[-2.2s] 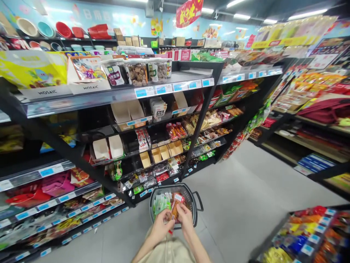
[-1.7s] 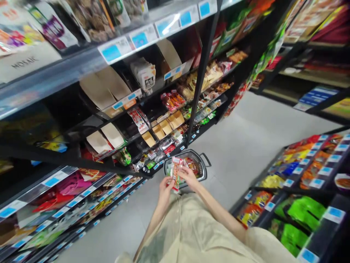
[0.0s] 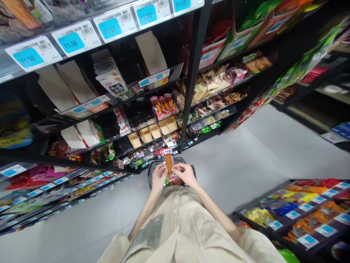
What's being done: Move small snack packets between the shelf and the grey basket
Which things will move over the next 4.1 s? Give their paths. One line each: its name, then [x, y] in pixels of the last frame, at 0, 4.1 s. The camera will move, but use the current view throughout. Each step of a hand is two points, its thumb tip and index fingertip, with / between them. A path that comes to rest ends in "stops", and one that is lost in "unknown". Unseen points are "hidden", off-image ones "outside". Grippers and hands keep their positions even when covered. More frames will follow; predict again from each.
left hand: [169, 169]/[165, 165] [174, 212]/[166, 211]
right hand: [172, 169]/[172, 169] [180, 186]/[181, 185]

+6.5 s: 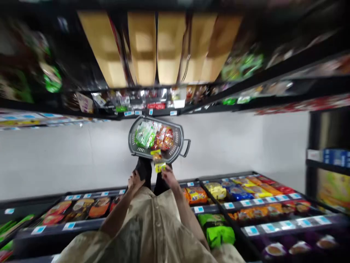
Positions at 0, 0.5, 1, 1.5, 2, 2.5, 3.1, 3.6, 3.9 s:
clear snack packet with yellow ends: [158, 161] [170, 195] [204, 193] [210, 198] [204, 199] [190, 230] [194, 214] [177, 193] [181, 186]
left hand: [144, 180]/[137, 171] [163, 191]/[166, 185] [210, 221]/[200, 190] [214, 220]/[201, 190] [204, 209]/[194, 191] [217, 248]/[236, 222] [188, 209]/[218, 208] [173, 187]/[166, 174] [176, 185]/[172, 175]
right hand: [160, 169]/[163, 168] [182, 206]/[180, 190] [214, 220]/[205, 198] [220, 231]/[209, 205] [206, 227]/[204, 203] [190, 255]/[175, 257] [195, 225]/[183, 223] [198, 221]/[194, 208] [198, 203]/[192, 184]

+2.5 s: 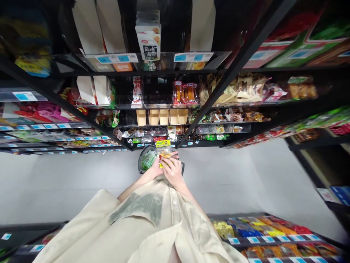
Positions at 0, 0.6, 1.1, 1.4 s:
left hand: [169, 153]/[177, 153] [164, 148]/[173, 151] [162, 152]/[160, 152] [163, 152]/[162, 153]
right hand: [164, 165]/[160, 162] [168, 162]/[163, 157] [170, 164]/[168, 158] [172, 161]/[171, 160]

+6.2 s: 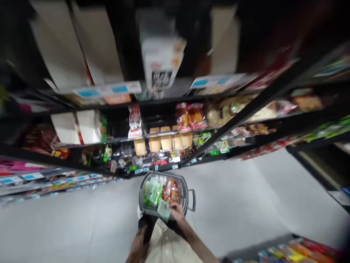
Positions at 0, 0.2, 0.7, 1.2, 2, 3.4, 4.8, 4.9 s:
green and white snack packet: [164, 210] [172, 216] [202, 200] [195, 194] [210, 207] [195, 220] [195, 226] [191, 226]
right hand: [168, 208]/[171, 209] [178, 214]/[180, 213] [208, 200]/[204, 196] [224, 209]/[218, 205] [216, 211]/[213, 194] [194, 222]/[195, 207] [198, 218]/[194, 205] [196, 219]/[191, 206]

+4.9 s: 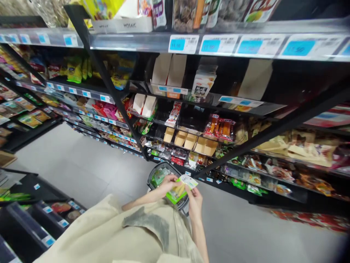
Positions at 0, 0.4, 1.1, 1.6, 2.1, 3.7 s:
green and white snack packet: [181, 188] [175, 192] [135, 170] [135, 165] [149, 164] hidden
left hand: [182, 184]/[178, 184] [177, 186]/[172, 187] [129, 162]/[131, 167] [127, 179]/[128, 180] [135, 209]/[134, 201] [133, 197]/[136, 192]
right hand: [186, 185]/[187, 181] [182, 186]/[182, 185] [136, 176]/[137, 177] [134, 168]/[136, 169] [149, 166]/[151, 167] [163, 175]/[163, 177]

